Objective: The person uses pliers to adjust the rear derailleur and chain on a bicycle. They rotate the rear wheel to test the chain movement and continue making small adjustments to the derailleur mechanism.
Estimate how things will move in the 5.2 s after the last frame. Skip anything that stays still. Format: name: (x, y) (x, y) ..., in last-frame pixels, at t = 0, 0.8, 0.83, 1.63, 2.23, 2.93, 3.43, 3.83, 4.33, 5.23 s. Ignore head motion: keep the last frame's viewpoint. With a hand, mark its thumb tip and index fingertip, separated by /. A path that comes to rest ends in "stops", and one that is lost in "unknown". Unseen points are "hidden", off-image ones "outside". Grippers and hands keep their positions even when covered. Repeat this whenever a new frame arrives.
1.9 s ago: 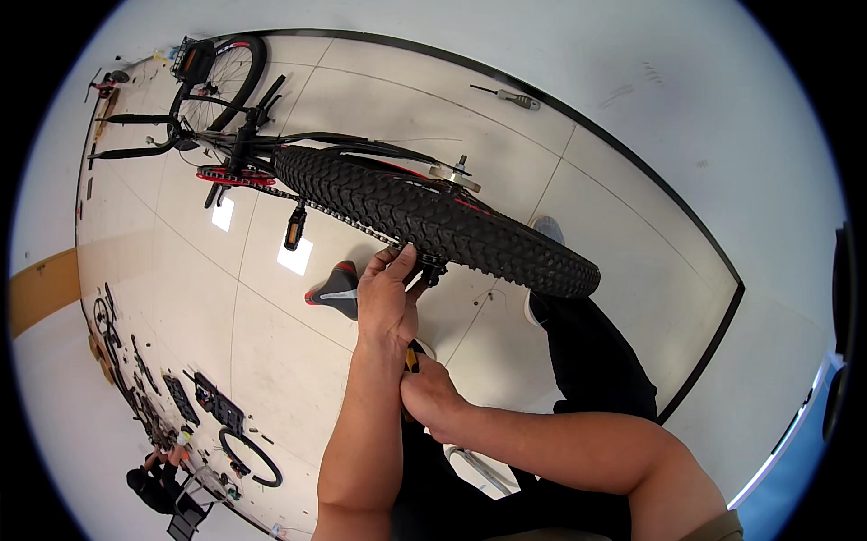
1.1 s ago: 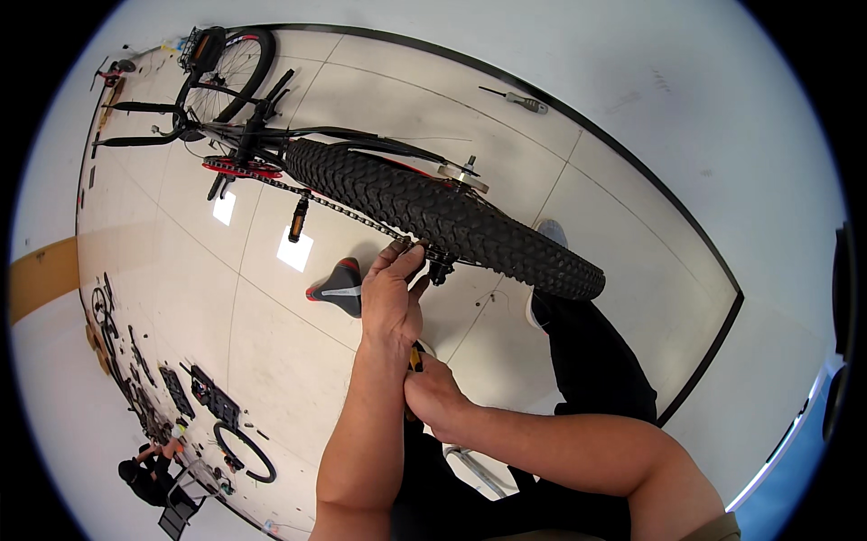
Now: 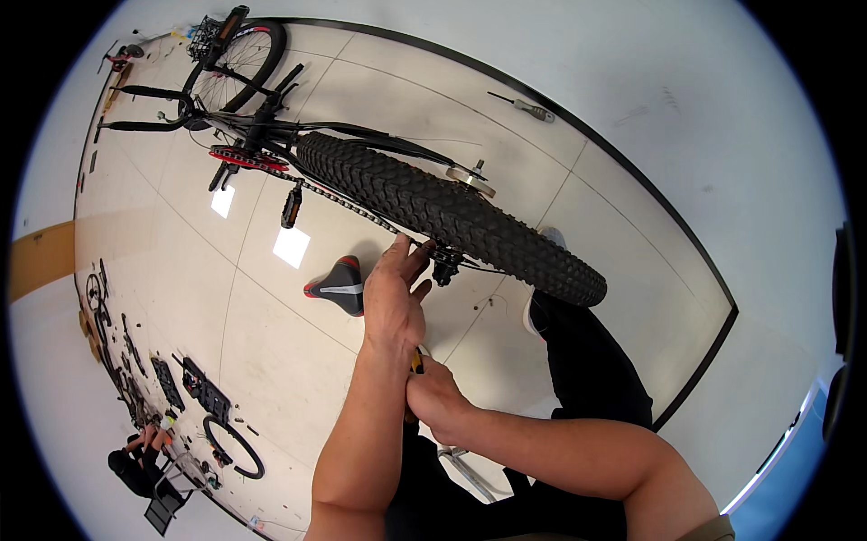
yellow-handled pliers: (417, 361) (416, 362) (416, 362) (415, 361) (413, 360) (414, 360) (419, 359) hidden hidden (685, 437)
bicycle chain: (349, 204) (350, 206) (350, 206) (348, 205) (346, 205) (346, 205) (349, 204) (345, 195) (339, 187) (352, 201)
left hand: (398, 240)/(413, 235) (399, 238)/(417, 232) (397, 238)/(416, 232) (401, 241)/(415, 238) (406, 244)/(423, 238) (403, 243)/(413, 240) (428, 246)/(427, 242) (436, 248)/(427, 238) (448, 250)/(429, 234) (439, 471)/(448, 428)
right hand: (397, 375)/(398, 377) (395, 377)/(396, 379) (395, 377)/(396, 379) (392, 373)/(395, 378) (394, 373)/(394, 377) (392, 372)/(396, 377) (401, 371)/(399, 375) (403, 369)/(398, 367) (405, 357)/(398, 361) (674, 446)/(667, 439)

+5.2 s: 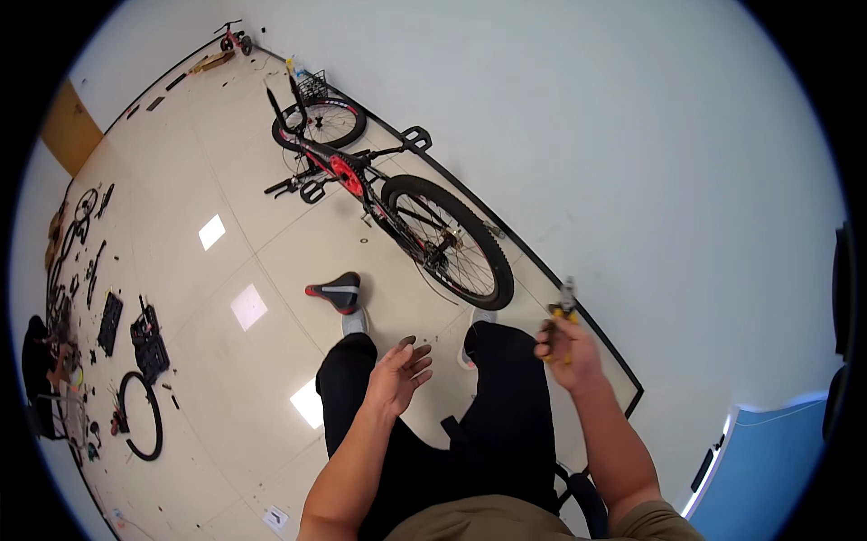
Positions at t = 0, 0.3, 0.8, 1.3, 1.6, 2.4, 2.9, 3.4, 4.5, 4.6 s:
yellow-handled pliers: (564, 308) (617, 384) (606, 382) (597, 385) (595, 381) (601, 379) (600, 383) (599, 377) (612, 376) (613, 377)
left hand: (410, 346)/(415, 339) (418, 357)/(417, 347) (409, 358)/(411, 347) (411, 358)/(412, 345) (405, 359)/(410, 351) (409, 361)/(410, 349) (409, 361)/(411, 348) (412, 359)/(414, 346) (420, 364)/(419, 349) (421, 365)/(419, 350)
right hand: (559, 318)/(554, 313) (612, 381)/(609, 380) (602, 382)/(598, 382) (592, 387)/(589, 381) (587, 388)/(582, 383) (598, 379)/(594, 377) (597, 382)/(593, 381) (597, 373)/(592, 379) (607, 379)/(602, 375) (607, 380)/(603, 376)

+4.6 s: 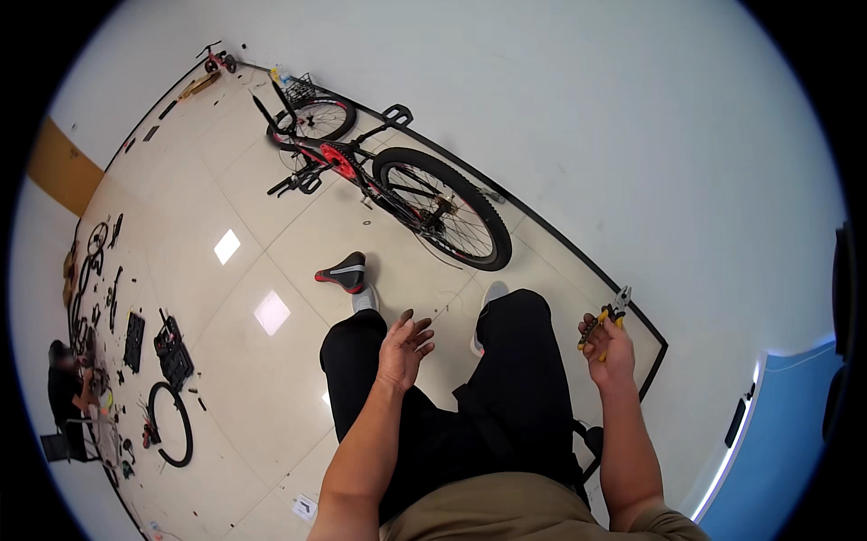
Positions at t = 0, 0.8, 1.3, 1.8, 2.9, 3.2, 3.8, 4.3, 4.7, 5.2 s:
yellow-handled pliers: (614, 311) (607, 313) (606, 311) (608, 312) (436, 315) (567, 380) (600, 431) (573, 440) (506, 447) (411, 447)
black chair with metal frame: (588, 446) (588, 446) (588, 446) (588, 446) (588, 446) (408, 494) (403, 422) (368, 400) (330, 431) (281, 378)
left hand: (410, 320)/(412, 311) (415, 324)/(414, 315) (418, 325)/(416, 315) (417, 301)/(421, 290) (344, 315)/(354, 319) (302, 477)/(304, 478) (368, 308)/(372, 313) (314, 299)/(320, 305) (251, 351)/(260, 361) (198, 314)/(210, 326)
right hand: (608, 316)/(603, 312) (601, 318)/(597, 315) (601, 313)/(596, 313) (601, 316)/(598, 315) (426, 321)/(433, 324) (558, 394)/(573, 386) (604, 444)/(610, 442) (572, 460)/(584, 452) (503, 492)/(510, 497) (388, 451)/(402, 461)

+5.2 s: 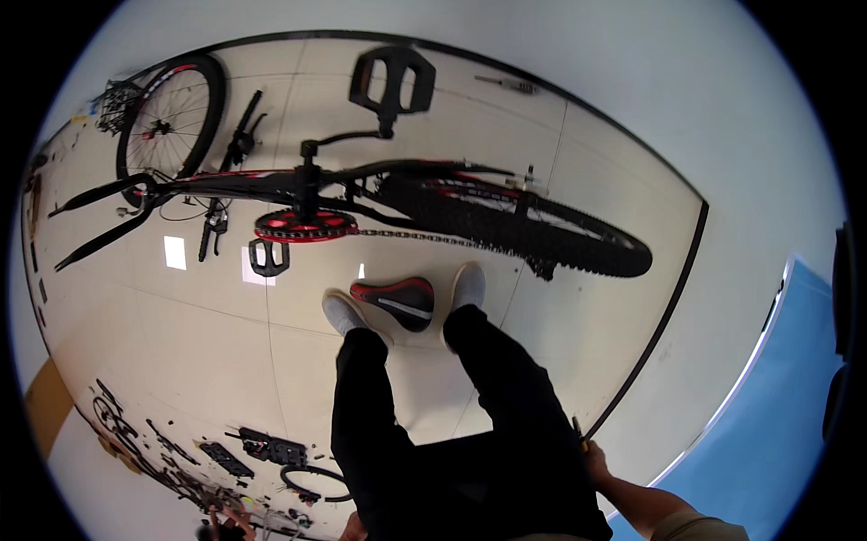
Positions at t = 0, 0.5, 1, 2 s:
yellow-handled pliers: (581, 437) (556, 456) (535, 453) (514, 265)
black chair with metal frame: (458, 463) (414, 458) (412, 449) (440, 469)
left hand: (377, 517)/(381, 501) (305, 499)/(320, 493) (284, 486)/(277, 467) (505, 381)/(511, 354)
right hand: (571, 452)/(581, 449) (539, 473)/(555, 463) (529, 466)/(534, 464) (505, 280)/(503, 280)

